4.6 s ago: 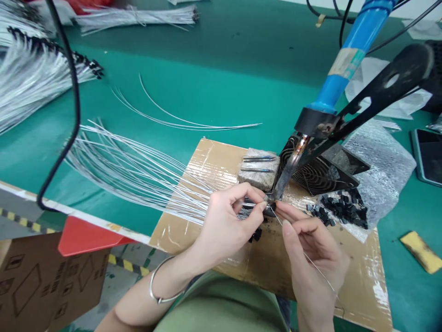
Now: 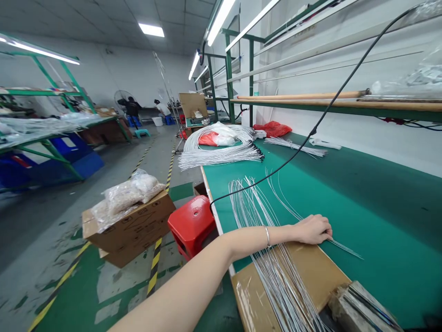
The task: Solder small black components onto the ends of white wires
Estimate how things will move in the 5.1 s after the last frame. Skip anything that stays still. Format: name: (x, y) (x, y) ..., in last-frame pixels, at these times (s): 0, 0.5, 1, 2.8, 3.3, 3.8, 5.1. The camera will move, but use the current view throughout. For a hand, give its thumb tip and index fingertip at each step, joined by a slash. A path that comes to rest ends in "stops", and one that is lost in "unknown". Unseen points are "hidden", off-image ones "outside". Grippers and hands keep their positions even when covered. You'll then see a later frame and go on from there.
pair of white wires: (304, 221) (296, 207) (327, 252) hidden hidden (301, 255) (319, 271)
left hand: (335, 242)/(335, 236) (343, 227)/(339, 221) (326, 304)/(312, 297) outside unknown

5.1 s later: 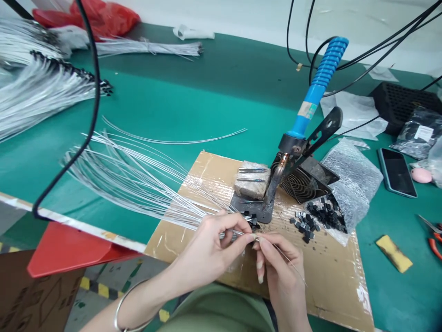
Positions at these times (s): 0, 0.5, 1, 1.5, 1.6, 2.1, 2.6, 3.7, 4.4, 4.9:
thin silver solder wire: (282, 254) (283, 254) (283, 254) (282, 252) (284, 256) (285, 257) (289, 254) (333, 284) (333, 284) (310, 267)
small black component: hidden hidden hidden hidden hidden hidden hidden (306, 237) (309, 235) (278, 235)
left hand: (251, 232)/(249, 245) (250, 231)/(250, 244) (253, 229)/(254, 241) (251, 227)/(252, 236) (251, 227)/(250, 236) (250, 230)/(252, 242) (250, 234)/(252, 246) (250, 228)/(253, 234) stops
right hand: (261, 239)/(253, 239) (264, 237)/(255, 237) (265, 236)/(256, 236) (265, 235)/(256, 230) (262, 236)/(256, 232) (262, 237)/(256, 237) (263, 240)/(258, 247) (303, 234)/(310, 236) (314, 238)/(313, 237) (279, 231)/(277, 230)

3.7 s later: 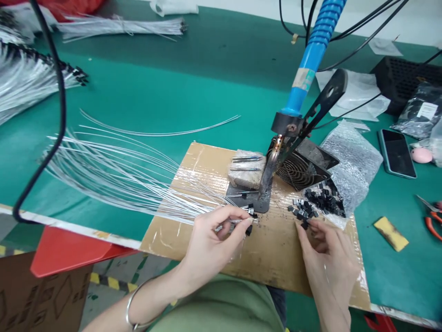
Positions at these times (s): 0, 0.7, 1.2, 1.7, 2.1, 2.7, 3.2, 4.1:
thin silver solder wire: (331, 267) (331, 268) (309, 254) (292, 250) (292, 256) (294, 255) (294, 243) (293, 240)
pair of white wires: (151, 184) (151, 184) (155, 183) (158, 181) (159, 182) (160, 177) (164, 175) (164, 174)
small black component: (305, 224) (307, 222) (276, 224) (258, 225) (261, 226) (259, 212) (260, 201) (259, 197)
left hand: (247, 218)/(249, 224) (245, 218)/(248, 225) (246, 219)/(247, 227) (253, 223)/(253, 231) (252, 221)/(252, 230) (250, 210)/(249, 216) (253, 200)/(252, 205) (252, 196)/(253, 201)
right hand: (301, 222)/(309, 222) (312, 225)/(312, 223) (277, 219)/(275, 219) (262, 220)/(257, 220) (270, 220)/(260, 217) (282, 226)/(278, 243) (274, 214)/(276, 231) (275, 211)/(275, 228)

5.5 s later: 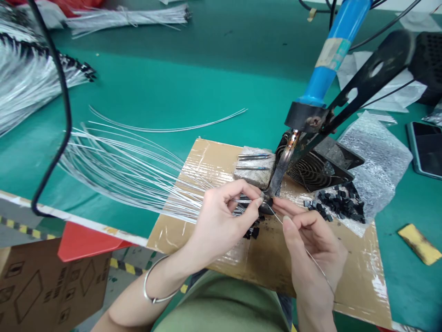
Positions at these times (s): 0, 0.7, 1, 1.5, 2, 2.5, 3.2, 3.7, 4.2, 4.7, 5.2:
thin silver solder wire: (306, 250) (304, 251) (304, 250) (302, 251) (302, 253) (301, 255) (298, 255) (297, 256) stops
right hand: (284, 215)/(285, 235) (282, 217)/(284, 234) (281, 215)/(284, 233) (281, 216)/(283, 233) (280, 218)/(281, 233) (278, 219)/(281, 234) (276, 218)/(277, 231) (276, 219)/(276, 231) stops

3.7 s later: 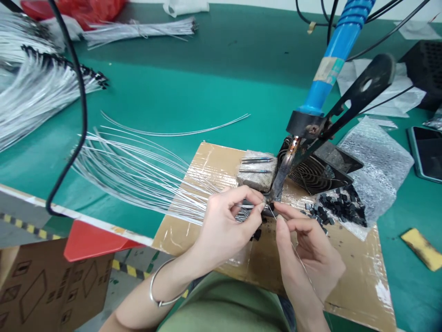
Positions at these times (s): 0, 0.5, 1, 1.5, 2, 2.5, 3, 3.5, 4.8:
thin silver solder wire: (298, 256) (297, 256) (297, 256) (296, 257) (304, 256) (293, 261) (290, 257) (288, 256) (294, 262)
pair of white wires: (168, 180) (168, 180) (168, 180) (167, 181) (167, 184) (169, 191) hidden hidden hidden
pair of white wires: (173, 135) (173, 135) (173, 135) (173, 135) (173, 135) (173, 135) (171, 134) (171, 131) (138, 186)
small black component: (271, 206) (270, 206) (271, 207) (271, 207) (267, 213) (263, 222) hidden hidden hidden
left hand: (261, 204)/(264, 213) (261, 205)/(263, 213) (261, 205)/(263, 214) (259, 205)/(263, 214) (257, 209)/(258, 217) (209, 164)/(211, 166) (224, 131)/(220, 128) (215, 117)/(215, 119) (223, 222)/(214, 237)
right hand: (278, 221)/(278, 233) (277, 221)/(278, 233) (276, 222)/(277, 231) (275, 222)/(277, 231) (285, 218)/(282, 219) (267, 223)/(262, 232) (266, 226)/(263, 232) (264, 227)/(262, 232) (256, 240)/(260, 255)

